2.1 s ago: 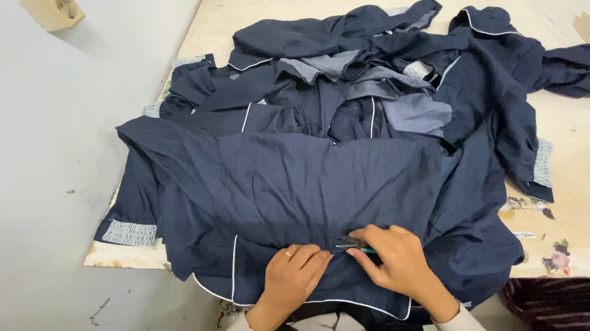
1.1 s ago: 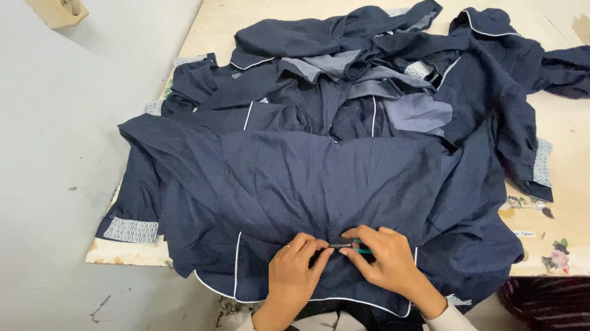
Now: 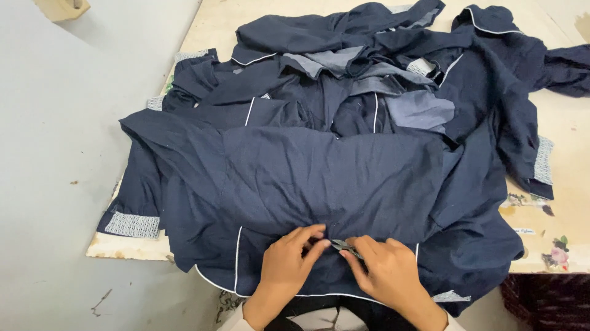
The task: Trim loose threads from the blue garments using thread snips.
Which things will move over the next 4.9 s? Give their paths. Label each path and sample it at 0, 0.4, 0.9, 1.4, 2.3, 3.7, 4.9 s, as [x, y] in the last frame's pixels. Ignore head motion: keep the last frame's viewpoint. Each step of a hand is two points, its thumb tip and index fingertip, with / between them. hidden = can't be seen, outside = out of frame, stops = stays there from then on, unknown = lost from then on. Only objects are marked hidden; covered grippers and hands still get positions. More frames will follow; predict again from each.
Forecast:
green-handled thread snips: [347, 247] [343, 250] [379, 255] [447, 244] [396, 202] [363, 153] [345, 146]
navy shirt with white piping: [323, 193] [325, 193] [323, 196] [326, 202] [335, 223] [328, 186] [320, 189]
left hand: [326, 242]/[324, 229] [323, 244]/[322, 244] [269, 238]/[274, 229] [226, 234]/[239, 238] [312, 197]/[317, 180] [336, 163]/[322, 152] [332, 163]/[314, 150]
right hand: [344, 252]/[352, 247] [342, 257]/[351, 250] [368, 258]/[376, 239] [449, 247]/[441, 236] [375, 211]/[381, 188] [350, 159]/[360, 149] [337, 149]/[340, 139]

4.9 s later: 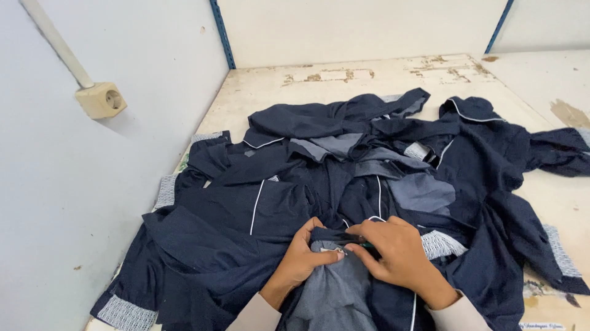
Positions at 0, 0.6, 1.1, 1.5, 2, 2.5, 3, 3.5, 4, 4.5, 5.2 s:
green-handled thread snips: [356, 242] [341, 241] [340, 240] [356, 226] outside outside [508, 285] [497, 279] [474, 291] [438, 323] outside
navy shirt with white piping: [332, 285] [337, 291] [340, 294] [341, 298] [354, 311] outside [358, 328] outside outside outside outside
left hand: [343, 256]/[324, 241] [343, 255]/[326, 240] [314, 227]/[323, 240] [326, 234]/[324, 240] [330, 235]/[327, 226] [330, 271]/[336, 255] [262, 238]/[255, 232] [376, 281]/[379, 265] [357, 284]/[339, 276] [359, 284]/[343, 287] [350, 272]/[341, 264]
right hand: [348, 245]/[350, 234] [342, 242]/[344, 233] [342, 242]/[347, 234] [359, 231]/[358, 225] outside outside/[515, 290] [469, 272]/[505, 297] [462, 265]/[453, 282] [447, 296]/[470, 266] [442, 330]/[448, 318] outside

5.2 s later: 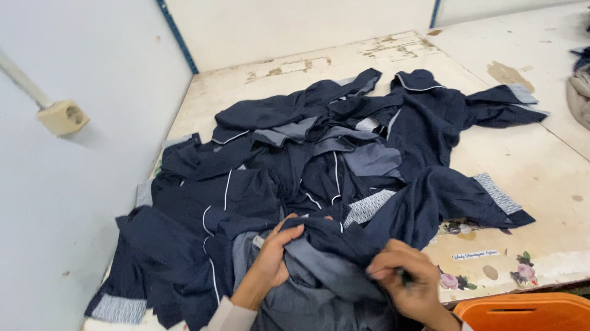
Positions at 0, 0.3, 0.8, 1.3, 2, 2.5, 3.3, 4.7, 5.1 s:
green-handled thread snips: [402, 276] [347, 278] [486, 235] [473, 200] [365, 292] [337, 254] [377, 267] [361, 270] [363, 279]
navy shirt with white piping: [323, 280] [315, 289] [343, 247] [328, 248] [332, 269] [327, 283] [325, 280] [323, 289] [322, 287]
left hand: [303, 228]/[296, 223] [309, 223]/[319, 214] [361, 288]/[362, 280] [186, 229]/[209, 217] [312, 263]/[329, 235] [315, 251]/[314, 238] [322, 250]/[324, 247] [329, 259]/[334, 255] [317, 242]/[320, 240]
right hand: [378, 273]/[370, 272] [352, 270]/[328, 262] [477, 217]/[474, 199] [449, 184]/[460, 181] [369, 300]/[344, 291] [339, 256]/[332, 244] [357, 249]/[354, 250] [347, 262]/[353, 267] [338, 266]/[338, 264]

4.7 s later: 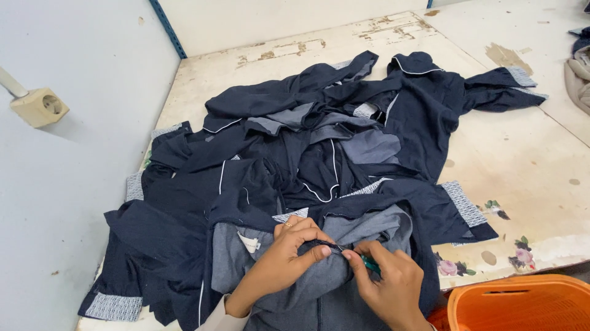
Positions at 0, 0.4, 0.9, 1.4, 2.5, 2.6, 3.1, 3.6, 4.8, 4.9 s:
green-handled thread snips: [363, 260] [365, 270] [373, 256] [380, 245] [462, 217] [464, 221] [397, 189] [376, 212] [348, 267] [371, 259]
navy shirt with white piping: [324, 280] [323, 279] [326, 261] [328, 263] [338, 252] [339, 252] [333, 247] [343, 252] [330, 241] [330, 245]
left hand: [331, 251]/[335, 246] [318, 233]/[320, 231] [274, 203]/[284, 204] [263, 221]/[272, 223] [269, 188]/[274, 184] [260, 181]/[270, 177] [283, 174]/[285, 148] [338, 231]/[329, 218] [320, 238]/[324, 228] [319, 236]/[325, 231]
right hand: [349, 252]/[354, 257] [339, 257]/[339, 255] [330, 307]/[337, 314] [384, 251]/[367, 229] [426, 192]/[425, 190] [456, 206]/[431, 183] [400, 204]/[388, 175] [351, 215]/[349, 217] [330, 258]/[324, 260] [339, 256]/[342, 252]

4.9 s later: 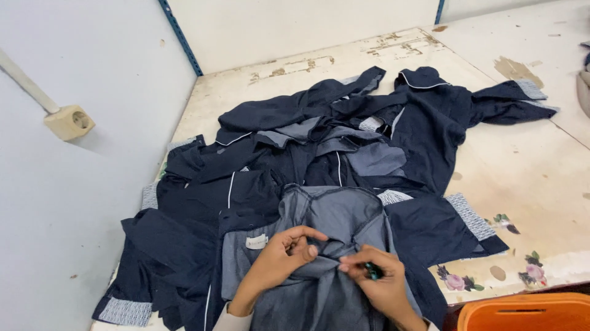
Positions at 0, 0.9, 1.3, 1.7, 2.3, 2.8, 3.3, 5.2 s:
green-handled thread snips: [372, 270] [367, 278] [367, 267] [347, 273] [380, 288] [413, 240] [439, 315] [421, 265]
navy shirt with white piping: [332, 256] [337, 264] [332, 270] [329, 271] [331, 271] [333, 267] [335, 264] [348, 274]
left hand: [320, 246]/[327, 241] [331, 262]/[330, 233] [322, 259]/[321, 227] [321, 263]/[322, 229] [324, 281]/[323, 279] [322, 289]/[330, 292] [324, 278]/[315, 297] [353, 303]/[311, 249]
right hand: [340, 266]/[343, 263] [370, 282]/[350, 269] [358, 272]/[362, 258] [351, 276]/[352, 261] [366, 268]/[362, 265] [391, 223]/[391, 231] [416, 309]/[408, 309] [437, 270]/[413, 244]

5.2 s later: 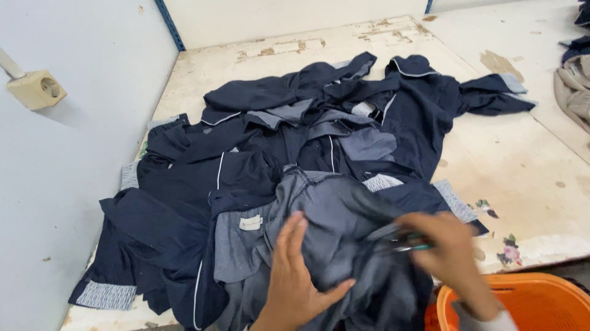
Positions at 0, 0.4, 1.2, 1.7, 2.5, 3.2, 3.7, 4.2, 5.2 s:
green-handled thread snips: [412, 244] [410, 233] [406, 211] [396, 239] [356, 287] [370, 282] [364, 305] [352, 291] [353, 287]
navy shirt with white piping: [341, 253] [392, 231] [294, 177] [304, 175] [275, 176] [290, 180] [289, 180] [287, 184] [288, 185]
left hand: [349, 280]/[309, 227] [213, 260]/[214, 241] [251, 205]/[238, 191] [226, 199]/[208, 177] [267, 233]/[260, 217] [312, 262]/[294, 231] [335, 274]/[295, 226] [331, 279]/[306, 240] [331, 285]/[304, 242]
right hand: [426, 249]/[406, 224] [547, 128]/[542, 125] [379, 207]/[388, 223] [374, 229]/[385, 245] [336, 286]/[339, 286] [345, 280]/[346, 284] [343, 299]/[343, 303] [338, 282]/[343, 272] [333, 280]/[334, 266]

